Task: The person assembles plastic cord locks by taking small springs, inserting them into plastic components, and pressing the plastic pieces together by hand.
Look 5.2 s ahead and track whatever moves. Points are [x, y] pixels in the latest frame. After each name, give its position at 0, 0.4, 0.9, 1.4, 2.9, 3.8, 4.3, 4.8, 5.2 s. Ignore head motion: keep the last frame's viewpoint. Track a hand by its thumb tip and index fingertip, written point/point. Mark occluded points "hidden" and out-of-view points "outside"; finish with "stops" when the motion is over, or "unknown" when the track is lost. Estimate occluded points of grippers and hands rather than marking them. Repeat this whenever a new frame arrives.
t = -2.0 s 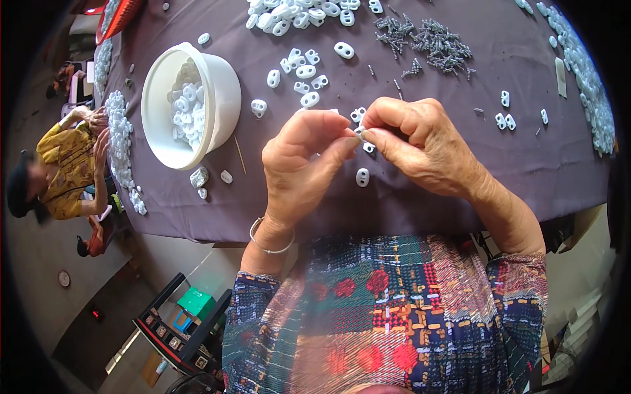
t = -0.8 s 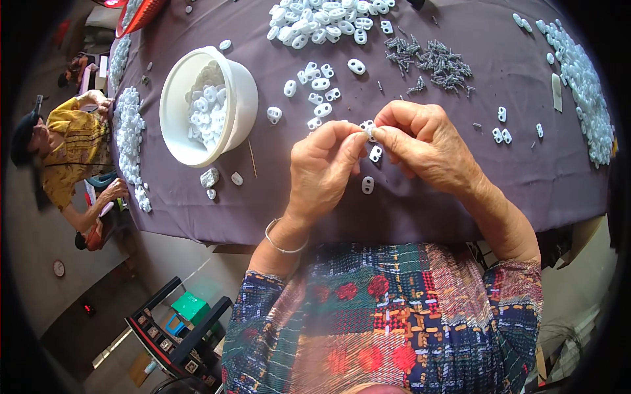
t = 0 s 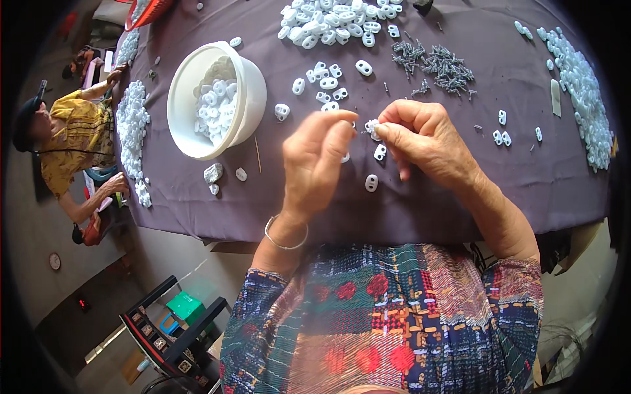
white two-hole cord lock plunger: [376, 130] [373, 123] [368, 122] [367, 149] [368, 153] [370, 148] [365, 149] [365, 146] [367, 143]
small metal spring: [365, 132] [364, 127] [358, 126] [360, 155] [363, 160] [362, 154] [362, 152] stops
white oval cord lock shell: [372, 183] [372, 183] [373, 178] [348, 161] [353, 164] [348, 161] hidden hidden hidden
left hand: [344, 125]/[350, 117] [342, 175]/[335, 166] [372, 181]/[366, 170] [338, 158]/[345, 149] [343, 162]/[345, 155] [341, 156]/[345, 146] [356, 156]/[357, 153] [360, 154]/[359, 153] [349, 151]/[355, 147]
right hand: [377, 125]/[378, 135] [375, 122]/[378, 130] [371, 123]/[374, 131] [373, 148]/[377, 153] [374, 153]/[380, 159] [376, 149]/[380, 156] [372, 149]/[376, 154] [371, 146]/[375, 153] [371, 142]/[374, 151]

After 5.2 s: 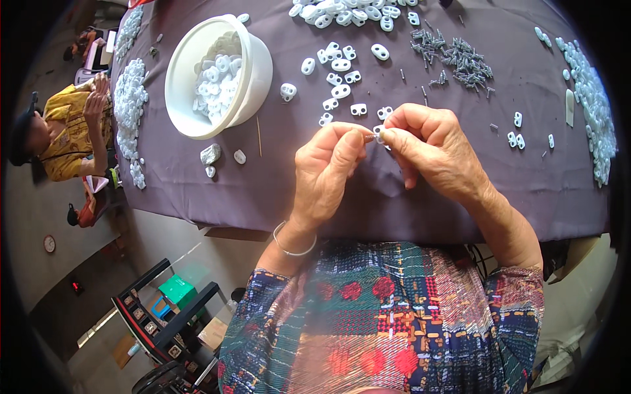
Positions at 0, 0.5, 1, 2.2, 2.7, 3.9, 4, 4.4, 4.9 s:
white two-hole cord lock plunger: [380, 133] [377, 134] [382, 127] [381, 128] [380, 131] [379, 166] [379, 167] [375, 166] [373, 162]
small metal spring: [373, 137] [373, 134] [373, 131] [372, 132] [371, 135] [368, 171] [369, 172] [368, 170] [368, 167]
white oval cord lock shell: hidden hidden hidden [326, 182] [332, 170] [353, 170] [354, 171] stops
left hand: [360, 139]/[365, 136] [370, 139]/[370, 138] [336, 153]/[341, 129] [324, 188]/[313, 178] [325, 180]/[316, 170] [340, 166]/[347, 159] [342, 168]/[348, 161] [350, 171]/[351, 165] [352, 169]/[352, 162]
right hand: [385, 132]/[386, 142] [381, 132]/[382, 141] [386, 126]/[387, 134] [386, 128]/[387, 134] [382, 132]/[384, 137] [383, 170]/[389, 171] [382, 170]/[389, 172] [381, 169]/[385, 171] [381, 162]/[387, 166]

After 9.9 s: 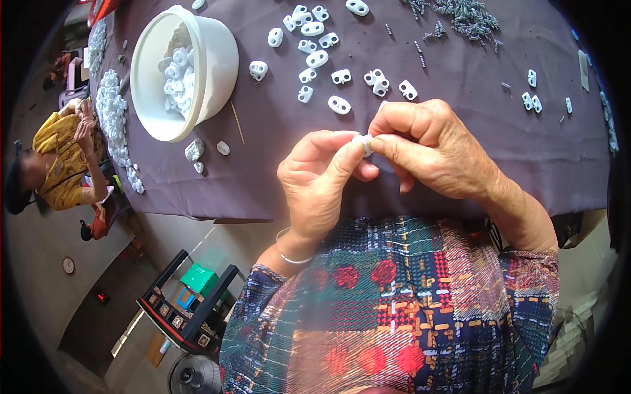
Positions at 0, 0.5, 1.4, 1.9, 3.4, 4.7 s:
white oval cord lock shell: [362, 146] [360, 132] [374, 145] [373, 150] [369, 149] [366, 150]
left hand: [354, 146]/[353, 135] [341, 134]/[345, 129] [363, 148]/[370, 142] [364, 151]/[369, 147] [360, 152]/[364, 146] [356, 150]/[362, 145]
right hand: [374, 140]/[379, 148] [372, 145]/[373, 120] [383, 155]/[397, 148] [380, 161]/[392, 154] [377, 162]/[385, 154] [370, 142]/[376, 147]

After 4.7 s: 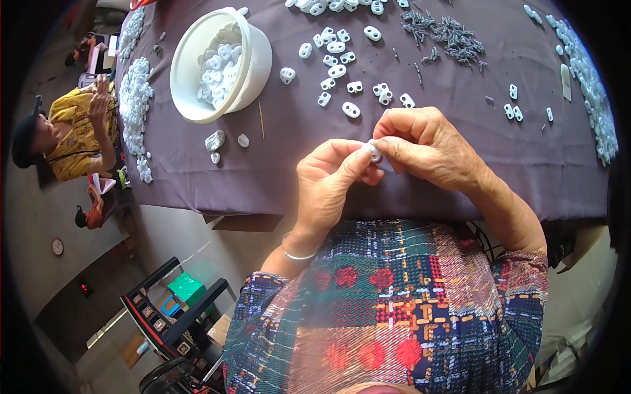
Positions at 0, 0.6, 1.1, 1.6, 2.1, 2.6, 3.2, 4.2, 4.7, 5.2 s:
white two-hole cord lock plunger: [375, 147] [388, 119] [384, 123] [380, 123] [382, 121] [380, 126] [390, 109] [381, 127] [380, 130] [378, 136]
small metal spring: hidden [382, 128] [380, 132] [377, 130] [376, 127] [375, 133] [380, 114] [375, 134] [376, 136] hidden
white oval cord lock shell: [372, 153] [365, 148] [345, 136] hidden hidden hidden hidden hidden hidden hidden
white oval cord lock shell: [351, 109] [351, 109] [351, 109] [351, 109] [351, 109] [351, 109] [357, 110] [367, 137] stops
left hand: [363, 151]/[369, 149] [357, 145]/[361, 147] [349, 138]/[343, 134] [373, 137]/[366, 127] [373, 133]/[360, 123] [361, 141]/[355, 125] [358, 121]/[349, 107] [358, 139]/[355, 126] [364, 142]/[359, 128] [364, 142]/[361, 131]
right hand: [376, 143]/[381, 150] [391, 114]/[395, 123] [386, 118]/[391, 129] [384, 119]/[386, 129] [387, 121]/[387, 127] [386, 125]/[388, 133] [393, 110]/[395, 113] [392, 133]/[395, 136] [393, 133]/[395, 135] [389, 138]/[393, 138]

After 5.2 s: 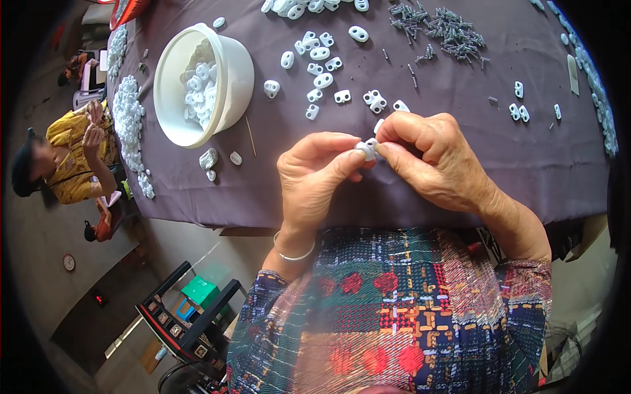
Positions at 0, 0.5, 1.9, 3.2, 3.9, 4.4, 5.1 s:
white two-hole cord lock plunger: [373, 146] [371, 147] [372, 145] [378, 159] [377, 164] [365, 161] hidden
left hand: [358, 153]/[354, 141] [358, 152]/[354, 141] [355, 140]/[355, 136] [369, 156]/[373, 152] [368, 159]/[371, 153] [344, 156]/[350, 151] [302, 113]/[289, 108]
right hand: [385, 147]/[389, 146] [382, 146]/[385, 148] [377, 158]/[380, 132] [381, 168]/[395, 161] unknown

